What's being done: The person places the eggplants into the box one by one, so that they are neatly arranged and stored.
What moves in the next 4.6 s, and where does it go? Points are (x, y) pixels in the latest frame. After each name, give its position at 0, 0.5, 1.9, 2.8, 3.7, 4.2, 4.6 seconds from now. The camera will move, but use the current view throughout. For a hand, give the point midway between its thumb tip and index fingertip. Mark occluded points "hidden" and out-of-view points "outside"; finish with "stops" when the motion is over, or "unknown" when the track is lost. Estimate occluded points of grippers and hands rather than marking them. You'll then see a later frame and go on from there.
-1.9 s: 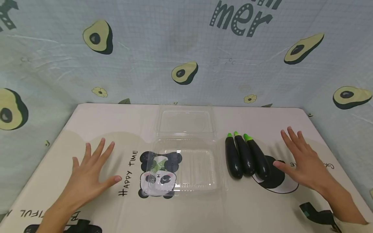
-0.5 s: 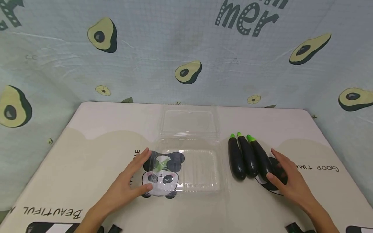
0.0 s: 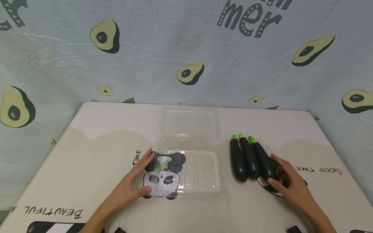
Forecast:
dark eggplant with green stem: (263, 159) (263, 160) (265, 152) (274, 137) (240, 134) (218, 135) (206, 140)
right hand: (267, 168) (265, 170) (270, 164) (281, 151) (253, 146) (231, 146) (219, 148)

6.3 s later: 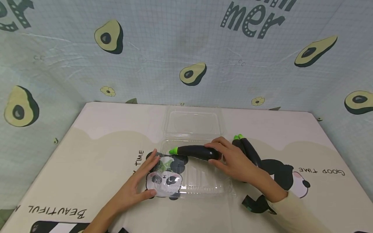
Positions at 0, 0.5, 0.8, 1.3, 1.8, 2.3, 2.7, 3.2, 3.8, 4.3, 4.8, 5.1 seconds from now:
right hand: (204, 155) (205, 155) (206, 155) (204, 156) (203, 154) (204, 154) (207, 153) (205, 156) (208, 153) (234, 151) (252, 156) (254, 159)

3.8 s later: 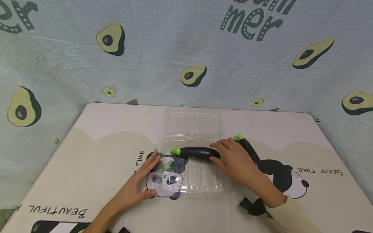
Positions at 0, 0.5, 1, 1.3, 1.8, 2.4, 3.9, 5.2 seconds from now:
dark eggplant with green stem: (250, 151) (250, 151) (250, 151) (250, 151) (250, 151) (252, 155) (253, 150) (245, 140)
right hand: (209, 153) (234, 151) (251, 156) (254, 158) (255, 160) (251, 162) (255, 159) (251, 152)

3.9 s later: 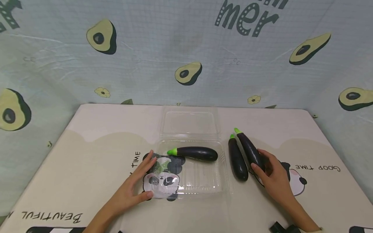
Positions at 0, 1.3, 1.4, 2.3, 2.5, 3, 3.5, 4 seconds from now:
dark eggplant with green stem: (250, 150) (242, 140) (238, 140) (202, 152) (197, 156) (194, 160) (192, 163) (192, 163)
right hand: (253, 158) (248, 151) (244, 151) (212, 158) (206, 161) (202, 165) stops

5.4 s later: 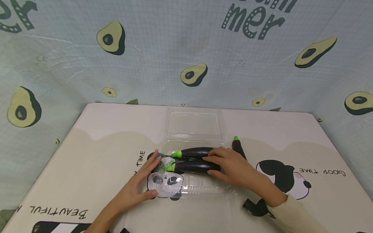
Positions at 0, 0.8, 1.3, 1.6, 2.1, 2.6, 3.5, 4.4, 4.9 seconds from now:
dark eggplant with green stem: (238, 148) (238, 148) (238, 148) (238, 148) (238, 148) (238, 148) (238, 148) (241, 159) (241, 159)
right hand: (203, 167) (203, 168) (212, 159) (221, 155) (235, 157) (243, 162) stops

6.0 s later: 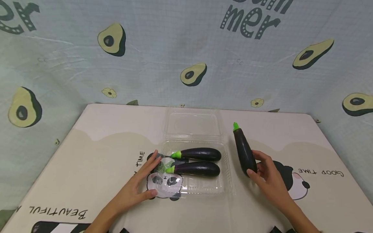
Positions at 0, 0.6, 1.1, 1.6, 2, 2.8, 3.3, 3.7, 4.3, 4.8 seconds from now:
dark eggplant with green stem: (244, 150) (235, 151) (221, 156) (211, 161) (202, 168) (196, 178) (192, 179) (191, 179) (192, 180) (192, 183)
right hand: (248, 161) (243, 164) (231, 167) (224, 169) (214, 174) (206, 181) (203, 180) (204, 181) (204, 182) (206, 176)

